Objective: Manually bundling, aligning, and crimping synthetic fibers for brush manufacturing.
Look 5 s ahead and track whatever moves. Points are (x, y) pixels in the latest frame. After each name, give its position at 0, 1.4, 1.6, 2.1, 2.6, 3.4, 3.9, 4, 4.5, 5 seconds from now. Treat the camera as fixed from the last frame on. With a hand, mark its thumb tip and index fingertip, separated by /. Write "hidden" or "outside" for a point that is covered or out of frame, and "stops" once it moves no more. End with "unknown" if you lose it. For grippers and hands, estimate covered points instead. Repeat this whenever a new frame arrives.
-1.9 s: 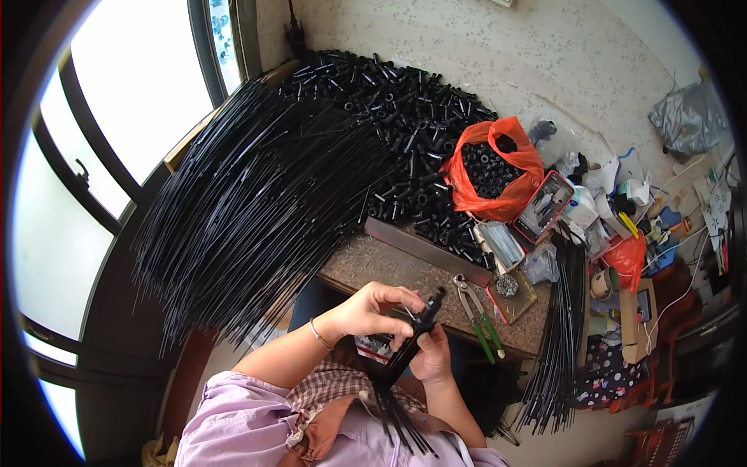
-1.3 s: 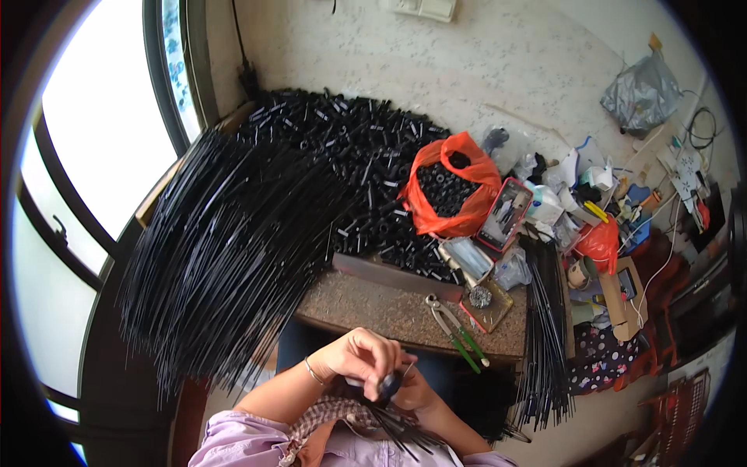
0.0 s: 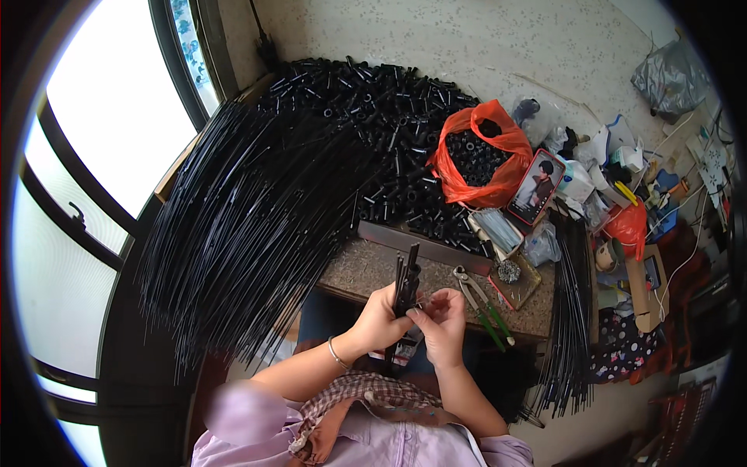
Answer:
bundle of black rods with plastic hub: (403, 306) (317, 339) (300, 353) (322, 320) (297, 345) (312, 324) (288, 336) (291, 335) (285, 341) (293, 332)
green-handled pincers: (481, 305) (435, 379) (413, 382) (428, 352) (409, 388) (393, 396) (392, 377) (386, 379) (448, 366) (428, 348)
left hand: (424, 322)/(425, 310) (386, 435)/(368, 314) (362, 442)/(359, 331) (399, 411)/(387, 318) (348, 450)/(362, 357) (368, 412)/(354, 362) (359, 411)/(352, 358) (359, 400)/(348, 367) (340, 394)/(333, 363) (324, 393)/(346, 347)
right hand: (418, 321)/(440, 310) (461, 449)/(471, 448) (445, 463)/(456, 444) (435, 441)/(437, 413) (421, 448)/(426, 428) (399, 448)/(379, 410) (380, 422)/(390, 409) (378, 425)/(385, 412) (461, 446)/(463, 397) (489, 417)/(488, 406)

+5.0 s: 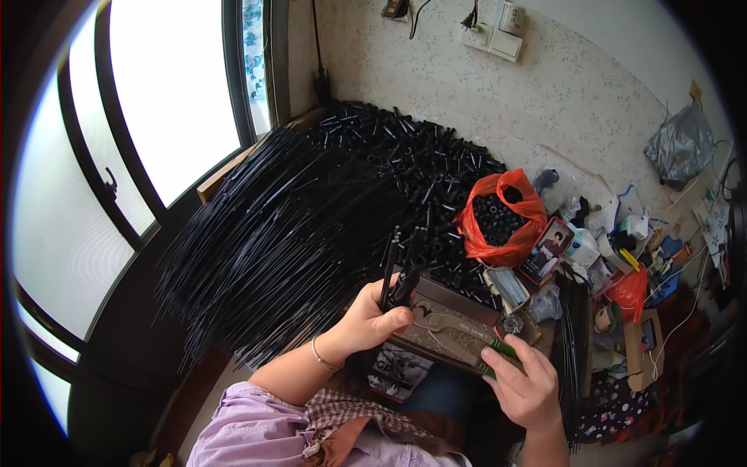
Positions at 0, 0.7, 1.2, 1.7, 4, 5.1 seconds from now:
bundle of black rods with plastic hub: (396, 294) (436, 279) (442, 278) (404, 304) (461, 294) (464, 340)
green-handled pincers: (462, 336) (432, 362) (436, 362) (439, 380) (513, 298) (534, 342)
left hand: (421, 327)/(420, 315) (465, 304)/(464, 301) (471, 302)/(464, 306) (429, 372)/(437, 323) (489, 334)/(483, 309) (490, 383)/(485, 331)
right hand: (505, 385)/(506, 373) (476, 405)/(456, 401) (463, 399)/(462, 389) (451, 418)/(428, 431) (533, 322)/(540, 312) (474, 360)/(494, 350)

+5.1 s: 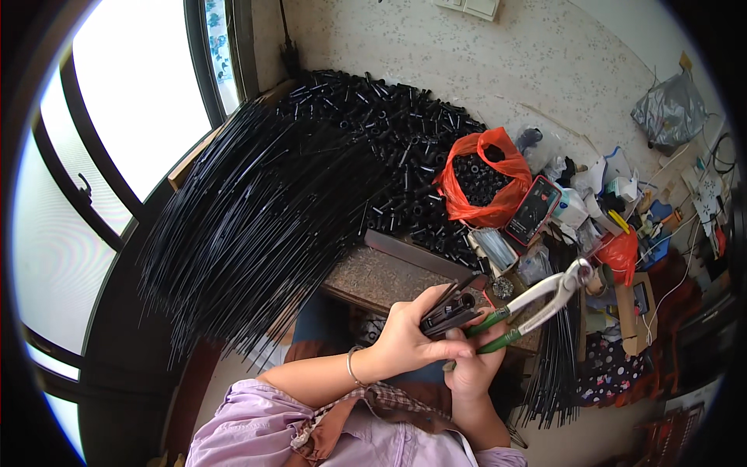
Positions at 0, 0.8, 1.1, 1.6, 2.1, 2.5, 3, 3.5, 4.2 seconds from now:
bundle of black rods with plastic hub: (446, 318) (367, 289) (372, 295) (356, 286) (368, 258) (403, 249) (556, 333) (550, 328) (494, 351)
green-handled pincers: (528, 311) (434, 355) (451, 347) (444, 344) (463, 301) stops
left hand: (480, 368)/(471, 306) (411, 340)/(401, 312) (414, 330)/(398, 313) (413, 339)/(393, 316) (426, 293)/(423, 264) (450, 275)/(436, 268) (564, 312)/(562, 307) (558, 302)/(541, 308) (399, 342)/(411, 356)
right hand: (459, 340)/(483, 327) (419, 401)/(402, 377) (439, 394)/(433, 379) (410, 389)/(413, 360) (478, 338)/(492, 329) (512, 339)/(527, 322) unknown

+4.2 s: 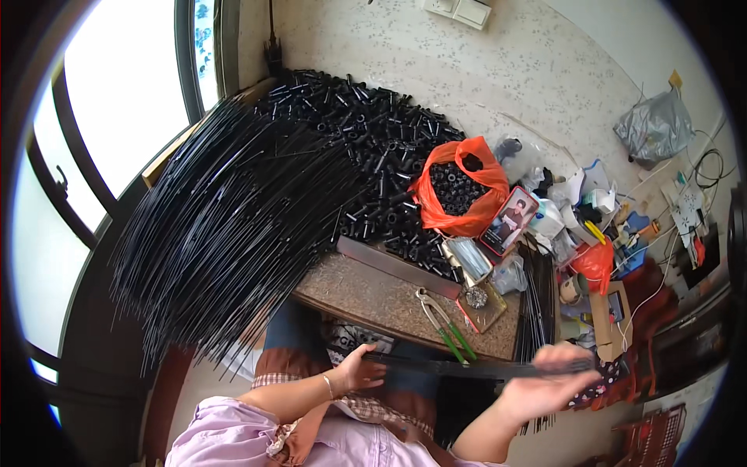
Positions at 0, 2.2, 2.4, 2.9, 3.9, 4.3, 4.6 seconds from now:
bundle of black rods with plastic hub: (479, 370) (440, 339) (438, 357) (447, 334) (455, 331) (457, 328) (450, 312)
left hand: (378, 357)/(390, 371) (458, 333)/(471, 322) (456, 362)/(468, 355) (454, 343)/(450, 334) (466, 338)/(472, 343) (469, 351)/(470, 343) (464, 338)/(462, 333)
right hand: (608, 381)/(582, 362) (480, 347)/(479, 332) (476, 361)/(471, 332) (475, 346)/(476, 325) (470, 352)/(503, 319) (475, 348)/(499, 317) (469, 337)/(488, 314)

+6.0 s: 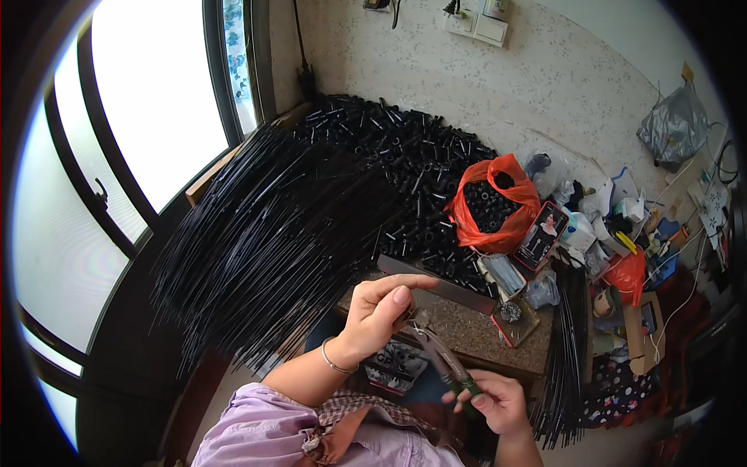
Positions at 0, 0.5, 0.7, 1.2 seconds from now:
bundle of black rods with plastic hub: (402, 315) (350, 317) (379, 347) (380, 313)
green-handled pincers: (446, 362) (430, 359) (410, 412) (409, 375)
left hand: (410, 297)/(440, 293) (401, 329)/(413, 311) (411, 382)/(417, 346) (416, 369)/(414, 317)
right hand: (481, 411)/(471, 409) (467, 394)/(474, 372) (416, 459)/(400, 454) (408, 413)/(410, 402)

